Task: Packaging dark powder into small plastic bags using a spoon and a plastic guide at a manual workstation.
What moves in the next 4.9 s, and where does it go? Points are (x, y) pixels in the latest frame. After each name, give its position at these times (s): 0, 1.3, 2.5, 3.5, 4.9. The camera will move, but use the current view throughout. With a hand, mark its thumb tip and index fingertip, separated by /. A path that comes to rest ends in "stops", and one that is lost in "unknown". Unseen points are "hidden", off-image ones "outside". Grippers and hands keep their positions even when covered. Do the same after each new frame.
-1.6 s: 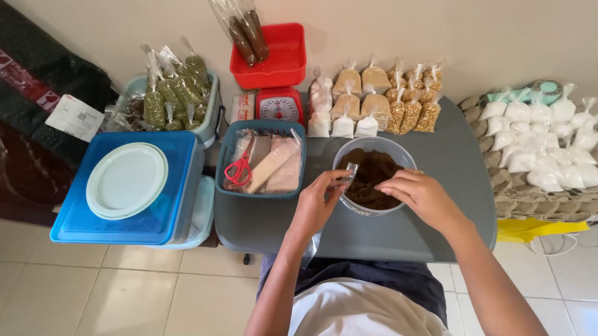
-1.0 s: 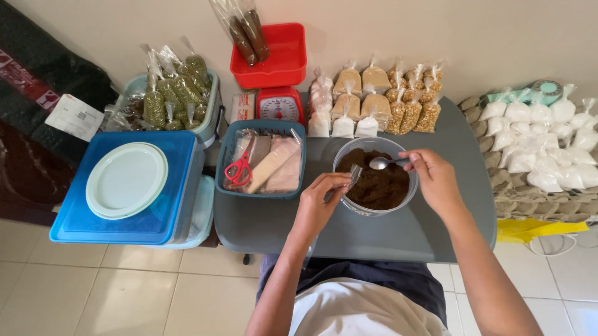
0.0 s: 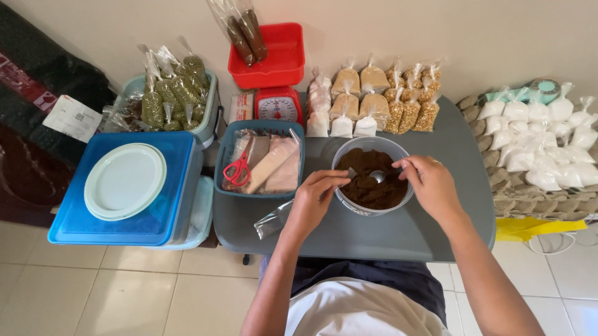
metal spoon: (389, 173) (410, 161) (399, 161) (394, 160) (392, 157)
narrow clear plastic bag: (301, 202) (319, 202) (322, 202) (328, 196) (335, 190)
left hand: (337, 186)/(351, 180) (354, 187)/(358, 186) (357, 188)/(359, 185) (361, 186)/(359, 183) (368, 182)/(366, 173)
right hand: (403, 163)/(397, 167) (442, 143)/(422, 148) (428, 137)/(411, 145) (419, 133)/(405, 143) (411, 130)/(398, 147)

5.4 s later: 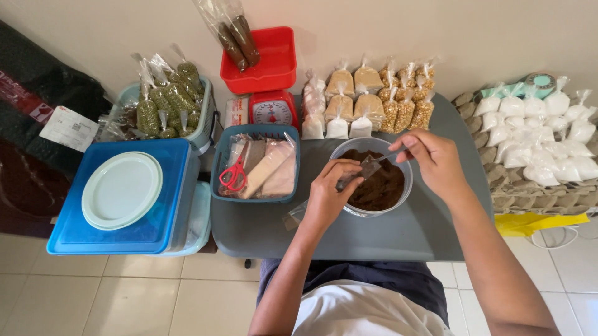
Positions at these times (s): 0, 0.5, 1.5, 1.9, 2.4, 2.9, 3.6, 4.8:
metal spoon: (387, 156) (394, 154) (399, 152) (406, 147) (394, 157) (383, 166) (380, 174) (401, 162)
narrow clear plastic bag: (336, 189) (341, 185) (346, 176) (340, 175) (308, 169) (321, 182) (335, 182) (347, 189)
left hand: (363, 179)/(361, 169) (365, 177)/(359, 169) (354, 173)/(354, 169) (340, 176)/(340, 171) (298, 163)/(300, 164) (319, 180)/(320, 176) (333, 184)/(335, 180) (348, 186)/(349, 184)
right hand: (407, 134)/(395, 147) (418, 136)/(404, 147) (437, 142)/(417, 148) (449, 131)/(426, 138) (422, 144)/(406, 148) (395, 157)/(389, 160) (395, 158)/(386, 166) (428, 139)/(412, 149)

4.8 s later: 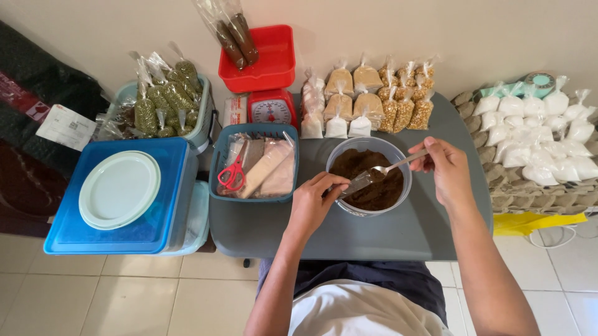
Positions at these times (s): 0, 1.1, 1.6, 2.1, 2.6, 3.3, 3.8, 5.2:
metal spoon: (400, 162) (387, 161) (396, 147) (390, 160) (382, 178) (384, 175) (409, 152) (387, 157)
narrow clear plastic bag: (346, 189) (348, 178) (345, 175) (322, 177) (334, 175) (342, 179) (345, 183) (347, 182)
left hand: (347, 186)/(347, 184) (351, 177)/(352, 174) (341, 174)/(344, 169) (316, 176)/(317, 173) (332, 179)/(332, 174) (341, 178)/(341, 173) (347, 182)/(349, 178) (352, 179)/(354, 175)
right hand: (427, 139)/(411, 149) (404, 149)/(395, 159) (439, 132)/(415, 143) (415, 145)/(401, 152) (389, 162)/(391, 175) (404, 154)/(393, 165) (444, 129)/(422, 137) (410, 129)/(396, 144)

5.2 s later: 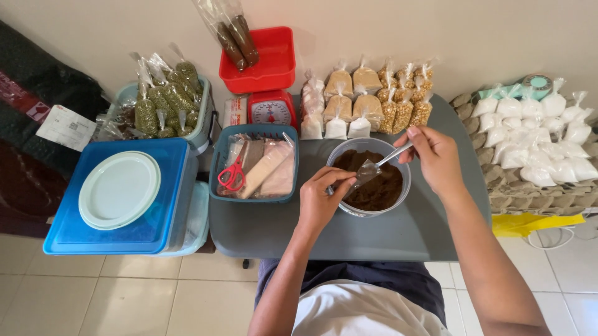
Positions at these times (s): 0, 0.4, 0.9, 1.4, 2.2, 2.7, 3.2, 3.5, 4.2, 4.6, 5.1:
metal spoon: (388, 157) (381, 162) (378, 157) (398, 145) (367, 173) (368, 175) (397, 162) (408, 156) (401, 150) (396, 152) (390, 155)
left hand: (353, 179)/(355, 174) (350, 178)/(351, 172) (345, 176)/(346, 170) (333, 175)/(336, 171) (337, 176)/(339, 171) (338, 175)/(339, 171) (339, 177)/(341, 173) (345, 181)/(346, 176) (348, 180)/(349, 176) (350, 180)/(350, 176) (355, 177)/(355, 173)
right hand: (410, 129)/(396, 144) (394, 144)/(388, 158) (398, 156)/(385, 161) (439, 126)/(416, 137) (371, 164)/(370, 171) (383, 157)/(373, 168) (424, 142)/(408, 151) (437, 138)/(419, 145) (432, 124)/(414, 135) (423, 125)/(407, 137) (415, 129)/(401, 140)

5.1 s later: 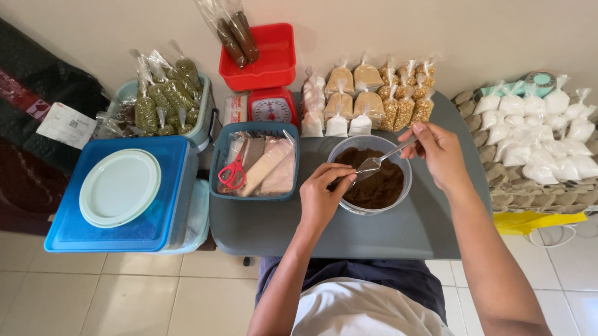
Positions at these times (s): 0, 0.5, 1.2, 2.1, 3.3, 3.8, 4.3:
metal spoon: (391, 153) (392, 154) (394, 149) (400, 158) (377, 182) (394, 175) (405, 174)
narrow clear plastic bag: (351, 175) (356, 169) (350, 167) (346, 164) stops
left hand: (355, 175)/(355, 171) (359, 167)/(360, 164) (349, 162)/(352, 158) (342, 164)/(345, 161) (340, 167)/(342, 165) stops
right hand: (416, 126)/(402, 138) (416, 136)/(401, 147) (433, 150)/(412, 150) (428, 143)/(413, 153) (385, 172)/(378, 182) (425, 157)/(406, 167) (435, 157)/(417, 166)

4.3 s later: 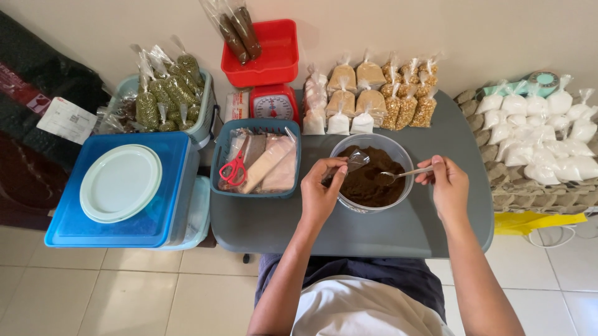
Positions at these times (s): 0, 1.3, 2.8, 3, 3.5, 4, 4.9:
metal spoon: (406, 174) (391, 180) (410, 150) (403, 152) (389, 155) (383, 148) (371, 150)
left hand: (342, 168)/(345, 165) (345, 168)/(346, 166) (350, 171)/(352, 169) (350, 171)/(353, 169) (352, 170)/(353, 168) (361, 169)/(352, 156) (351, 164)/(349, 160)
right hand: (437, 157)/(419, 166) (409, 161)/(401, 173) (445, 129)/(426, 137) (437, 128)/(418, 139) (416, 130)/(399, 144) (405, 119)/(392, 137) (379, 138)/(382, 148)

